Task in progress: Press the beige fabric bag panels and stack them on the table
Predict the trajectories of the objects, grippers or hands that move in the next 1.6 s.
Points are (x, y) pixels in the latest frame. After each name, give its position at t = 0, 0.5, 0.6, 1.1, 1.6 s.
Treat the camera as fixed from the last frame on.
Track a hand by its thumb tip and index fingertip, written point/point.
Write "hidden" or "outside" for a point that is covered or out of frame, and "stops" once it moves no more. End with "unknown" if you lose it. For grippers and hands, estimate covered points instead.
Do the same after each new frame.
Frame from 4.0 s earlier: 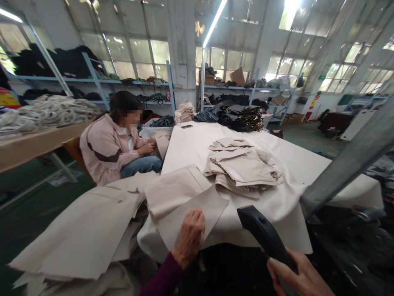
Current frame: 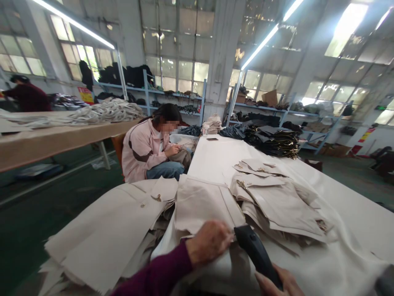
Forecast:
black handheld thread trimmer: hidden hidden hidden (268, 267) (284, 294)
beige fabric bag panel: (206, 215) (211, 224) (213, 228) (228, 295) outside
left hand: (230, 234)/(228, 239) (220, 188)/(217, 191) (220, 192)/(219, 195) (240, 252)/(243, 248) (246, 274)/(249, 265)

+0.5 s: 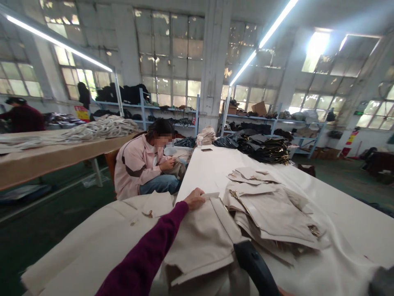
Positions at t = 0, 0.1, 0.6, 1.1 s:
black handheld thread trimmer: hidden hidden (249, 277) outside
beige fabric bag panel: (202, 238) (203, 242) outside outside
left hand: (210, 200)/(207, 202) (209, 204)/(208, 207) (223, 264)/(228, 260) (229, 287)/(234, 278)

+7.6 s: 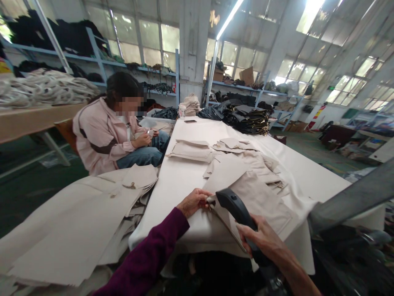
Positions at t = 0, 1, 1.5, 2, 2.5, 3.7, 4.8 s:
black handheld thread trimmer: (237, 210) (285, 244) outside outside outside outside (331, 285)
beige bag panel with flap and gold clasp: (249, 200) (244, 213) (247, 215) (249, 214) (254, 219) (242, 220) (238, 222)
left hand: (210, 200)/(217, 197) (212, 202)/(216, 200) (213, 204)/(217, 202) (214, 215)/(216, 210) (254, 253)/(250, 257) (242, 254)/(241, 252) (241, 261)/(234, 270)
right hand: (235, 223)/(240, 233) (282, 263)/(292, 280) outside outside outside outside (328, 295)/outside

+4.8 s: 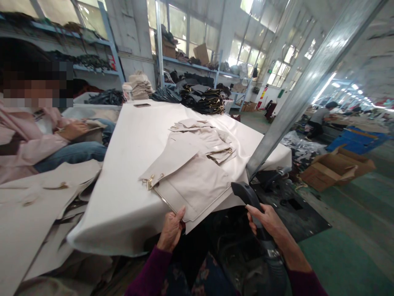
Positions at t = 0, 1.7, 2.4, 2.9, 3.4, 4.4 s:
black handheld thread trimmer: (249, 200) hidden hidden (180, 181) (175, 179) (171, 178)
beige bag panel with flap and gold clasp: (188, 183) (175, 185) (172, 178) (171, 182) (168, 185) hidden
left hand: (190, 208)/(187, 217) (161, 195)/(165, 194) (151, 172)/(151, 174) (151, 180)/(158, 176) (150, 179)/(159, 177) unknown

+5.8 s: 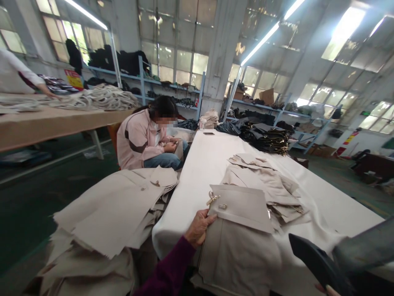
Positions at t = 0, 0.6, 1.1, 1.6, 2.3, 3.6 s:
black handheld thread trimmer: hidden hidden (284, 293) (254, 254) (258, 245) (202, 212)
beige bag panel with flap and gold clasp: (239, 238) (225, 176) (216, 207) (214, 204) (215, 207) (214, 195)
left hand: (220, 214)/(224, 211) (224, 203)/(233, 199) (206, 235)/(222, 223) (207, 233)/(221, 225) (203, 209)/(205, 209) (192, 192)/(188, 197)

